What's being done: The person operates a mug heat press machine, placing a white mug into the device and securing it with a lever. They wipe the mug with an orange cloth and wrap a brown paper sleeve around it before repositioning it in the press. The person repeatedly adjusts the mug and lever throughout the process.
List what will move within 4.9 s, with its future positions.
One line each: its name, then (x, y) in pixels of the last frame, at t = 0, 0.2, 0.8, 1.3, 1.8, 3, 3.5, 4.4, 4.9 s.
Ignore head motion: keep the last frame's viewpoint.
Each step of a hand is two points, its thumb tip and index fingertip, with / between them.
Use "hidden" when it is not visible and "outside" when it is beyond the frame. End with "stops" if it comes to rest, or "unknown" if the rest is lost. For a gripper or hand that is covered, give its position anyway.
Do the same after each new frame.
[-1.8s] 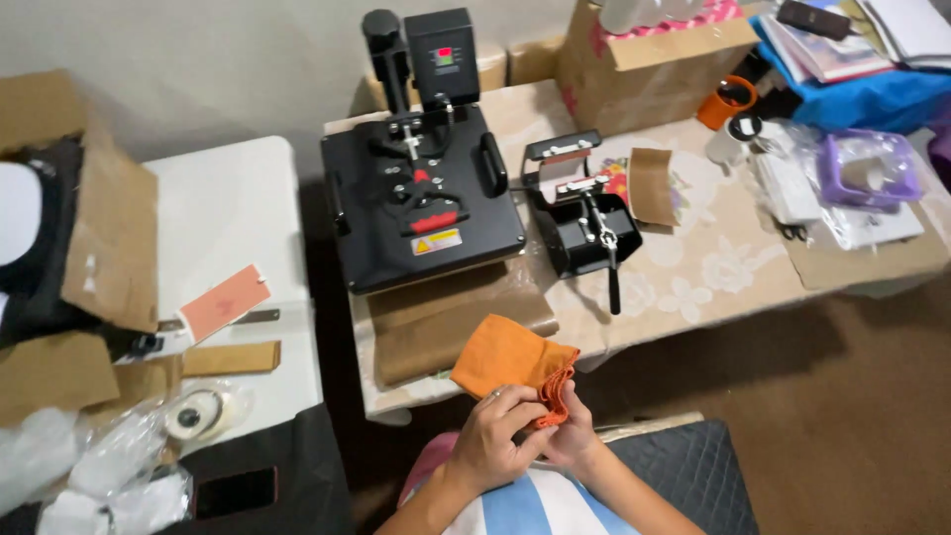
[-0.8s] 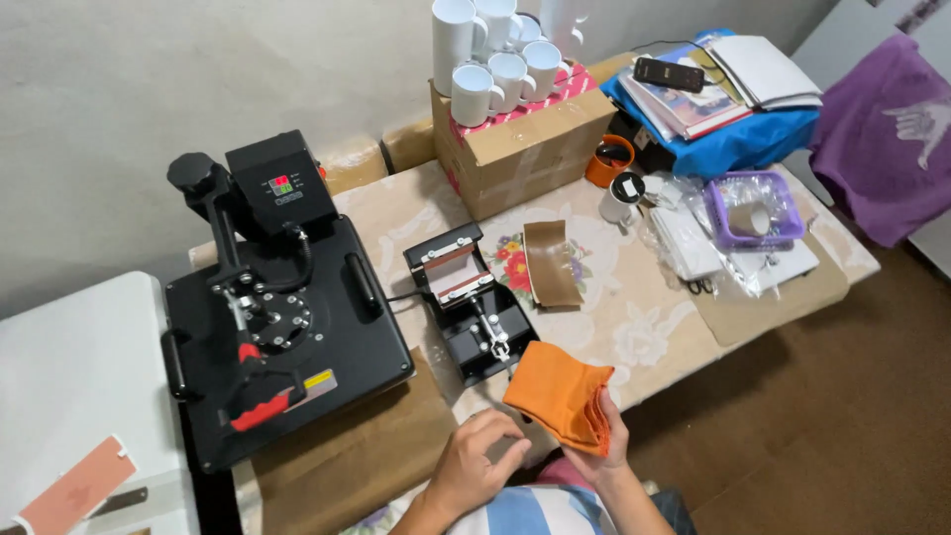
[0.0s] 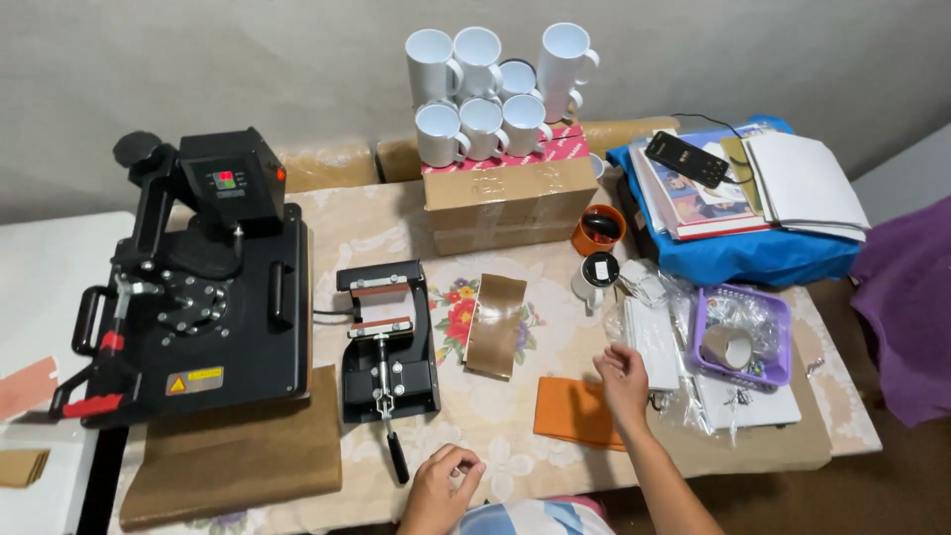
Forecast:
white mug: (523, 125) (523, 125) (529, 132) (508, 321) (498, 326) (487, 343) (484, 355) (511, 454) (507, 472)
brown paper sleeve: (495, 325) (495, 325) (495, 325) (495, 325) (495, 325) (481, 340) (482, 351) (495, 460) (490, 468)
left hand: (480, 466)/(479, 468) (476, 467)/(475, 468) (457, 481)/(454, 482) (493, 442)/(492, 448) (496, 393)/(482, 395) (495, 357)/(496, 362) (489, 388)/(483, 372) (489, 457)/(528, 430) (511, 461)/(510, 423)
right hand: (599, 357)/(612, 346) (572, 263)/(583, 250) (545, 144)/(548, 146) (526, 312)/(531, 311) (494, 315)/(497, 306) (486, 341)/(493, 335) (495, 378)/(495, 359) (549, 511)/(513, 380) (485, 519)/(499, 396)

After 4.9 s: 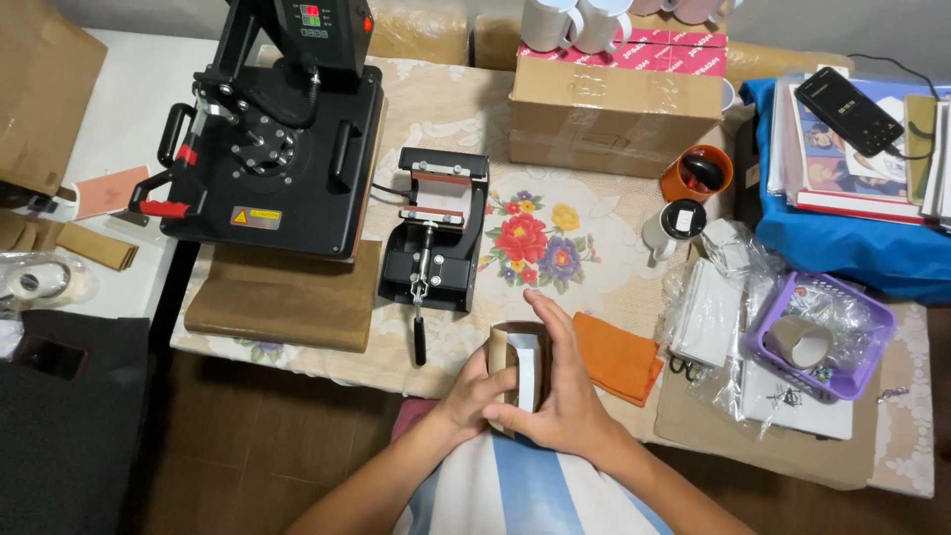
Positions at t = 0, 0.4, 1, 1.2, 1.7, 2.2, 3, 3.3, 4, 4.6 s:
white mug: (520, 374) (506, 350) (517, 330) (515, 359) (511, 396) (513, 392) (497, 351) (498, 338) (489, 330) (401, 267)
brown paper sleeve: (504, 366) (491, 351) (506, 331) (510, 361) (510, 397) (514, 401) (504, 355) (500, 362) (450, 356) (278, 259)
left hand: (527, 368)/(536, 335) (508, 340)/(507, 311) (519, 331)/(504, 290) (510, 361)/(513, 309) (509, 403)/(533, 365) (507, 403)/(535, 368) (526, 396)/(544, 329) (530, 379)/(544, 316) (523, 368)/(525, 324) (404, 297)/(403, 239)
right hand: (486, 409)/(534, 299) (506, 385)/(527, 346) (531, 348)/(546, 338) (540, 367)/(560, 364) (539, 408)/(555, 403) (542, 411)/(555, 397) (534, 386)/(550, 383) (538, 365)/(558, 363) (522, 364)/(543, 353) (434, 306)/(447, 289)

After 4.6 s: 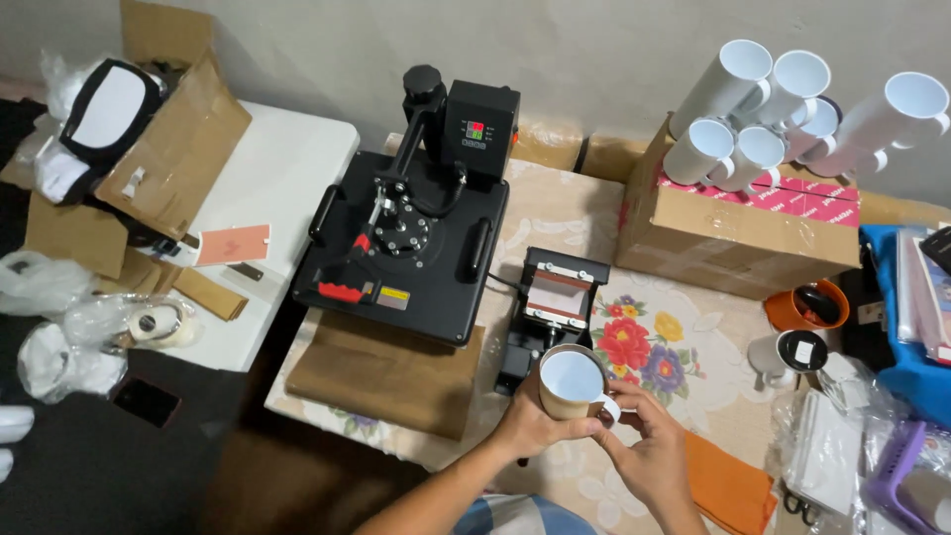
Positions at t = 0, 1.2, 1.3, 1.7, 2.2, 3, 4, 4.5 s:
white mug: (571, 385) (544, 355) (541, 353) (557, 345) (599, 351) (659, 376) (625, 340) (629, 336)
brown paper sleeve: (565, 404) (531, 371) (530, 370) (545, 361) (587, 368) (651, 391) (623, 352) (625, 348)
left hand: (600, 426)/(589, 362) (514, 187)/(482, 149) (512, 189)/(482, 149) (531, 279)/(526, 271) (525, 405)/(511, 389) (547, 421)/(536, 444) stops
right hand: (591, 425)/(604, 408) (545, 389)/(563, 388) (544, 386)/(565, 386) (558, 377)/(576, 377) (599, 382)/(616, 384) (665, 403)/(683, 406) (641, 360)/(647, 351) (633, 341)/(647, 343)

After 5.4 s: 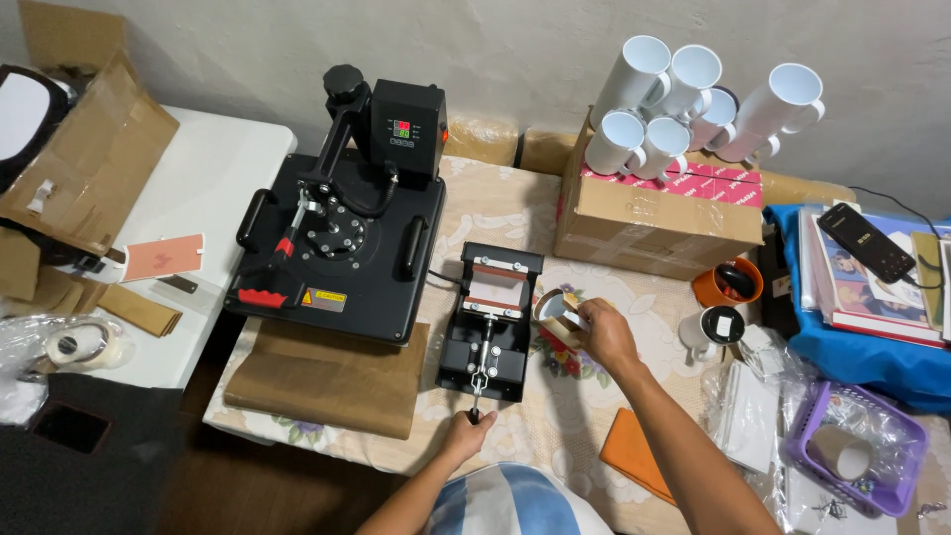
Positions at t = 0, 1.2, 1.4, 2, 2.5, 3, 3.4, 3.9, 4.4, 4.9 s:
folded orange cloth: (635, 453) (635, 453) (635, 453) (635, 453) (635, 453) (635, 453) (635, 453) (656, 449) (625, 373) (511, 373)
white mug: (563, 320) (551, 304) (547, 304) (524, 295) (492, 282) (493, 281) stops
brown paper sleeve: (560, 331) (546, 315) (541, 315) (521, 301) (489, 287) (490, 283) (500, 272) stops
black mug press lever: (473, 418) (473, 419) (473, 420) (473, 419) (472, 423) (467, 417) (494, 309) (496, 298) stops
left hand: (495, 411)/(483, 428) (495, 412)/(481, 432) (495, 413)/(481, 432) (494, 413)/(480, 432) (494, 419)/(479, 438) (483, 421)/(472, 393) (507, 292)/(501, 314) (515, 282)/(505, 305) (498, 280)/(503, 307) (504, 283)/(509, 311)
right hand: (571, 326)/(584, 327) (556, 311)/(558, 310) (551, 308)/(552, 308) (516, 302)/(529, 298) (489, 298)/(502, 284) (506, 284)/(503, 273) (617, 390)/(624, 379) (666, 466)/(707, 460) (625, 401)/(633, 407) (507, 385)/(500, 347)

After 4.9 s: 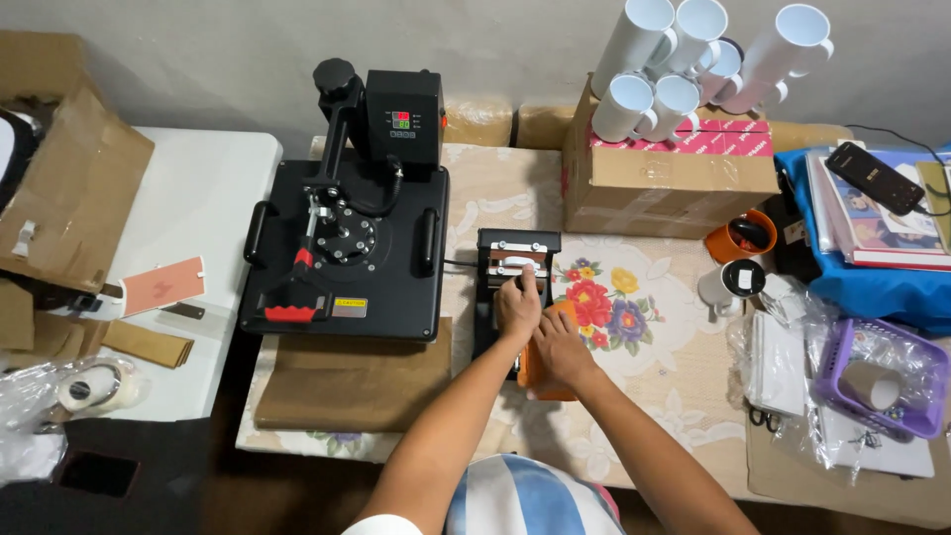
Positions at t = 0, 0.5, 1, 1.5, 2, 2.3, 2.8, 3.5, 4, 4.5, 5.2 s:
folded orange cloth: (550, 354) (556, 327) (561, 304) (531, 348) stops
left hand: (526, 265)/(534, 293) (525, 266)/(528, 290) (532, 275)/(523, 272) (525, 261)/(529, 279) stops
right hand: (541, 367)/(528, 329) (523, 350)/(522, 327) (523, 353)/(524, 330) (526, 356)/(526, 333) stops

